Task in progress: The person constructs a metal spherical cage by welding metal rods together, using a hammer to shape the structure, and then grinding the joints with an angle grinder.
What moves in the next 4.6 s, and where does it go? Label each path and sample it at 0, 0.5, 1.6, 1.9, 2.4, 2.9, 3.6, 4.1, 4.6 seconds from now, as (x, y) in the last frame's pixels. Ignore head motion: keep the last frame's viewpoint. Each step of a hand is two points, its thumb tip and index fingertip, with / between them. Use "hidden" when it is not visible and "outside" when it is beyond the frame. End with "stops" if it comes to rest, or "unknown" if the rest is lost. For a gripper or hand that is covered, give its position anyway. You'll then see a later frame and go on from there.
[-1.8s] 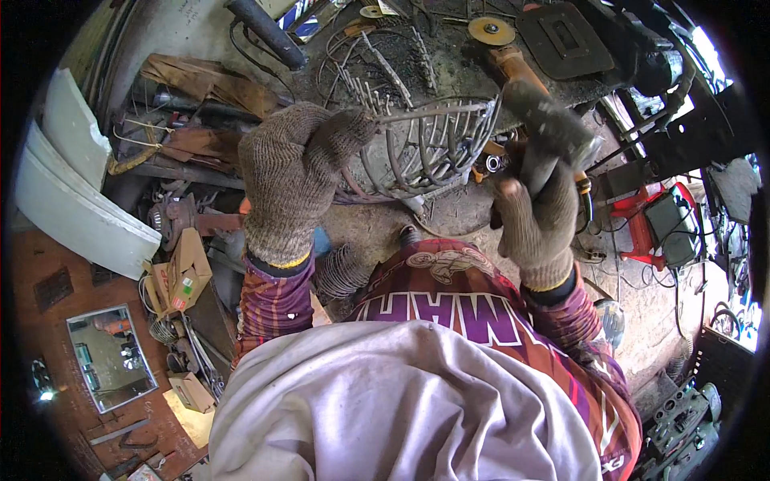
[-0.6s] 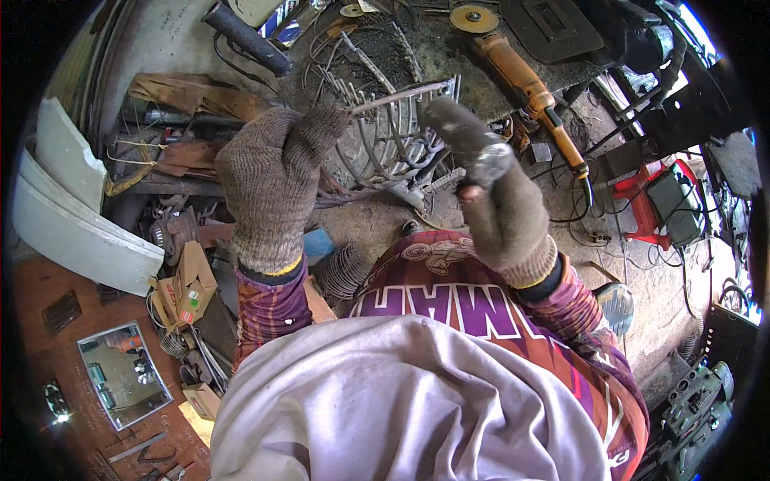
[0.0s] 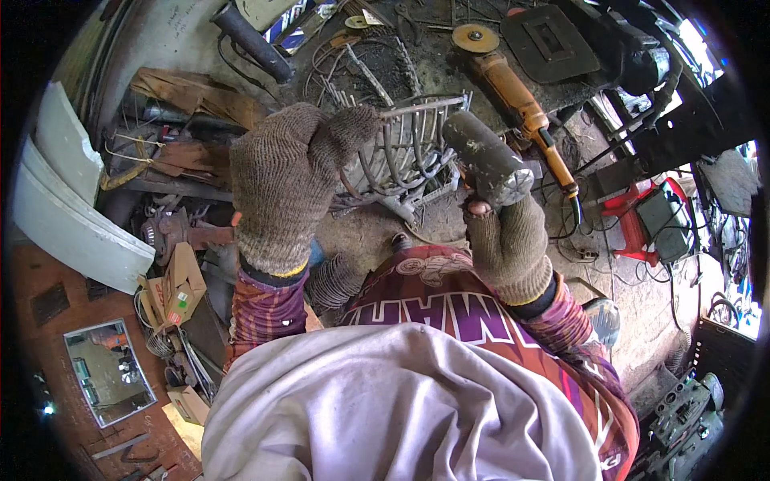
curved metal rod half-cage: (403, 147) (406, 117) (408, 119) (410, 119) (398, 117) (399, 110) (397, 115) (412, 118) (404, 146)
short metal sledge hammer: (486, 166) (485, 141) (487, 155) (609, 252) (489, 146) (525, 135) (506, 144) (546, 140) (557, 98)
left hand: (360, 117)/(322, 129) (367, 122)/(329, 119) (350, 113)/(318, 118) (356, 117)/(321, 116) (357, 106)/(315, 114) (334, 106)/(310, 94) (337, 106)/(310, 111) (309, 116)/(304, 109) (308, 112)/(305, 116)
right hand: (466, 203)/(483, 173) (476, 183)/(490, 166) (472, 194)/(475, 161) (518, 242)/(519, 209) (477, 185)/(482, 156) (497, 179)/(495, 146) (478, 196)/(487, 173) (526, 181)/(522, 145) (505, 130)/(525, 102)

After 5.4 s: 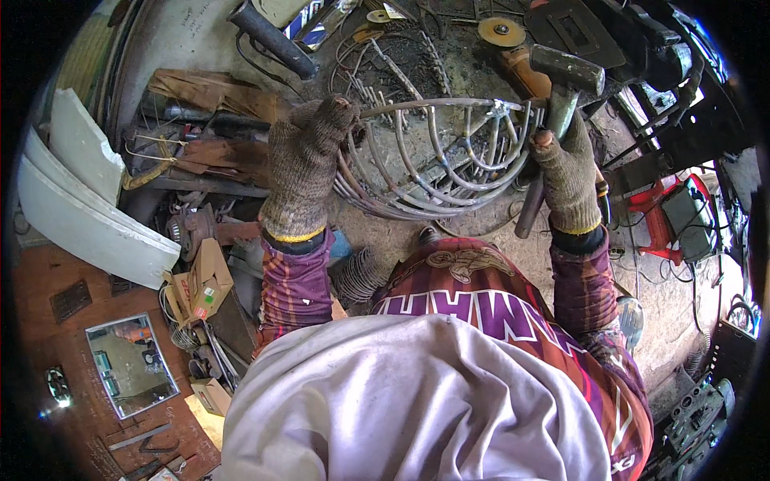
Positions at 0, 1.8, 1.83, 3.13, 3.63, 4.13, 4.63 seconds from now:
curved metal rod half-cage: (436, 156) (541, 98) (541, 97) (483, 95) (473, 152) (470, 150) (474, 115)
short metal sledge hammer: (562, 94) (700, 349) (694, 397) (602, 182) (610, 103) (595, 99) (535, 149)
left hand: (347, 102)/(348, 113) (512, 118)/(455, 102) (513, 119)/(455, 103) (436, 96)/(389, 93) (395, 121)/(380, 110) (406, 121)/(386, 125) (433, 102)/(393, 105)
right hand: (531, 133)/(539, 102) (662, 304)/(640, 283) (646, 301)/(626, 275) (563, 210)/(577, 168) (587, 133)/(591, 95) (571, 122)/(571, 102) (508, 180)/(528, 160)

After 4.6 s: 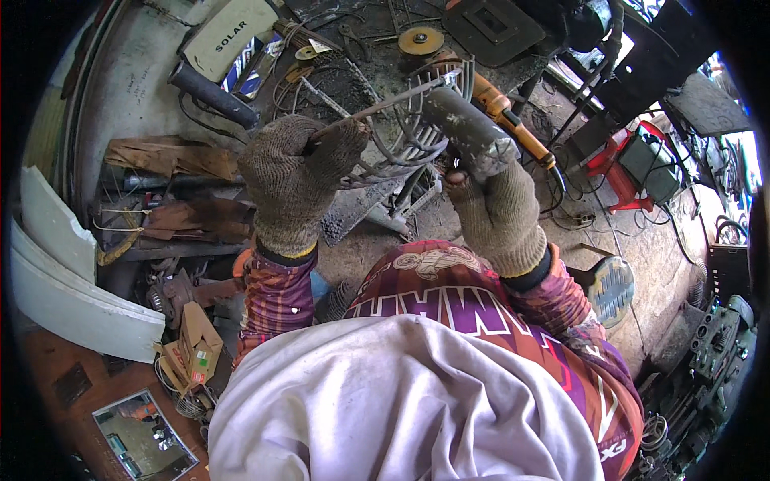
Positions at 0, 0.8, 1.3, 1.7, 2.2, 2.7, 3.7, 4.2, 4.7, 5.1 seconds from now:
curved metal rod half-cage: (403, 126) (402, 126) (398, 129) (394, 134) (391, 142) (401, 148) (392, 150) (387, 142) (391, 139) (394, 141)
short metal sledge hammer: (469, 142) (495, 138) (571, 125) (537, 151) (513, 147) (554, 128) (463, 152) (535, 126) (529, 143) (503, 156)
left hand: (361, 124)/(328, 136) (355, 124)/(322, 139) (328, 115)/(314, 131) (289, 119)/(298, 121) (317, 127)/(308, 139) (328, 147)/(311, 158) (331, 140)/(314, 152) (298, 133)/(296, 139) (286, 127)/(295, 137) (325, 134)/(311, 141)
right hand: (450, 178)/(465, 154) (465, 176)/(475, 141) (562, 157)/(524, 140) (550, 187)/(501, 158) (519, 182)/(484, 154) (551, 168)/(500, 147) (502, 174)/(466, 170) (546, 152)/(497, 149) (533, 164)/(498, 158) (479, 194)/(480, 156)

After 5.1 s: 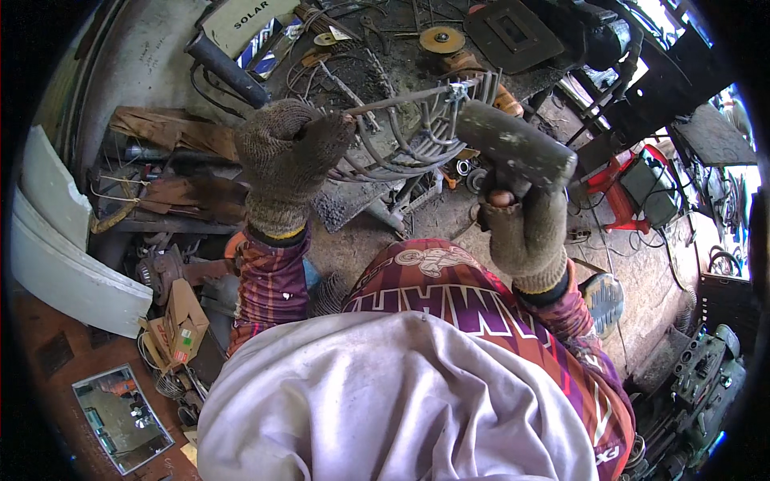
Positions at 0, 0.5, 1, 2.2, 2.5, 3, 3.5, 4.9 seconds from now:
curved metal rod half-cage: (409, 130) (410, 124) (403, 121) (394, 127) (393, 119) (396, 115) (393, 119) (402, 133)
short metal sledge hammer: (514, 156) (587, 212) (612, 205) (495, 155) (562, 175) (548, 171) (464, 132) (528, 109)
left hand: (341, 115)/(326, 121) (352, 118)/(323, 127) (357, 115)/(321, 131) (347, 125)/(312, 138) (340, 114)/(306, 130) (352, 115)/(307, 135) (338, 113)/(310, 118) (318, 96)/(322, 106)
right hand: (488, 190)/(492, 154) (534, 204)/(529, 164) (472, 188)/(485, 149) (466, 178)/(477, 137) (479, 186)/(495, 146) (470, 177)/(482, 138) (460, 179)/(474, 142) (525, 116)/(509, 109)

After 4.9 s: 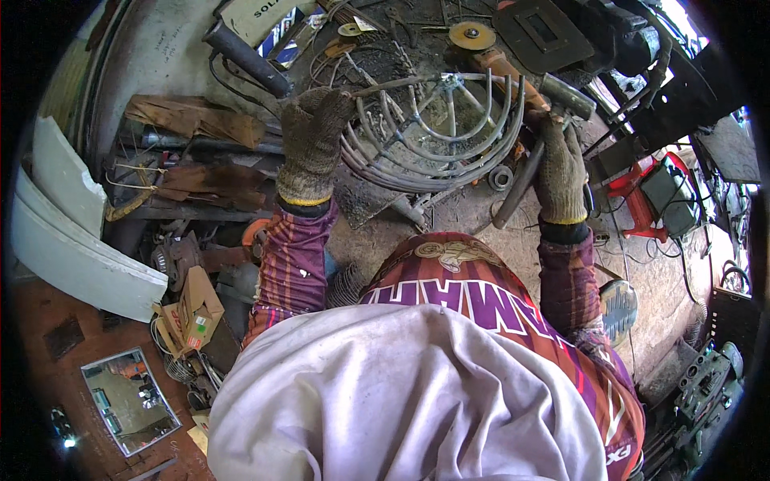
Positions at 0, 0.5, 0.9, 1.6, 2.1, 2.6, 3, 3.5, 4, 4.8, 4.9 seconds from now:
curved metal rod half-cage: (431, 132) (440, 152) (438, 154) (454, 164) (458, 167) (469, 172) (483, 180) (506, 193) (467, 162) (500, 105) (479, 96)
short metal sledge hammer: (558, 113) (543, 115) (542, 119) (530, 137) (520, 143) (520, 153) (512, 142) (516, 132) (580, 140) (576, 170) (574, 151)
left hand: (344, 92)/(348, 101) (357, 100)/(366, 112) (362, 85)/(368, 111) (410, 119)/(419, 107) (442, 130)/(428, 137) (432, 126)/(438, 109) (451, 151)/(458, 125) (472, 174)/(487, 149) (418, 138)/(412, 132) (450, 105)/(446, 103) (447, 107)/(436, 109)
right hand: (555, 121)/(538, 112) (518, 140)/(517, 120) (516, 136)/(508, 123) (533, 142)/(512, 126) (524, 146)/(509, 128) (524, 153)/(506, 136) (518, 154)/(503, 141) (519, 161)/(504, 150) (567, 149)/(553, 145) (555, 208)/(573, 176) (538, 164)/(548, 132)

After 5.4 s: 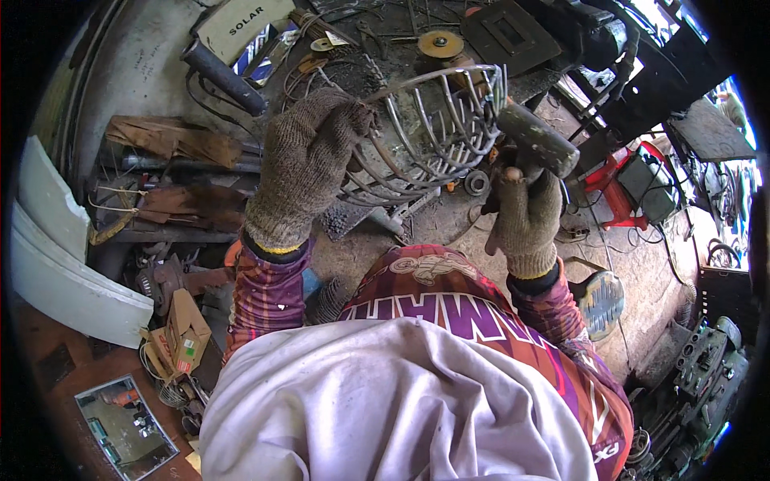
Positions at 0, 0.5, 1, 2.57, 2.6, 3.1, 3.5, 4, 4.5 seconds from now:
curved metal rod half-cage: (419, 135) (421, 141) (420, 140) (403, 162) (401, 165) (404, 174) (398, 180) (392, 187) (408, 179)
short metal sledge hammer: (532, 148) (518, 156) (496, 155) (527, 94) (525, 96) (521, 107) stops
left hand: (356, 113)/(354, 110) (362, 125)/(356, 122) (375, 142)/(368, 130) (329, 126)/(332, 122) (328, 126)/(332, 123) (386, 132)/(381, 122) (380, 146)/(389, 131) (356, 141)/(369, 134) (337, 148)/(351, 141)
right hand: (506, 167)/(510, 143) (494, 177)/(497, 152) (479, 179)/(485, 147) (524, 98)/(508, 86) (519, 100)/(505, 88) (495, 117)/(496, 105) (495, 123)/(493, 113) (503, 123)/(493, 118) (513, 128)/(496, 122)

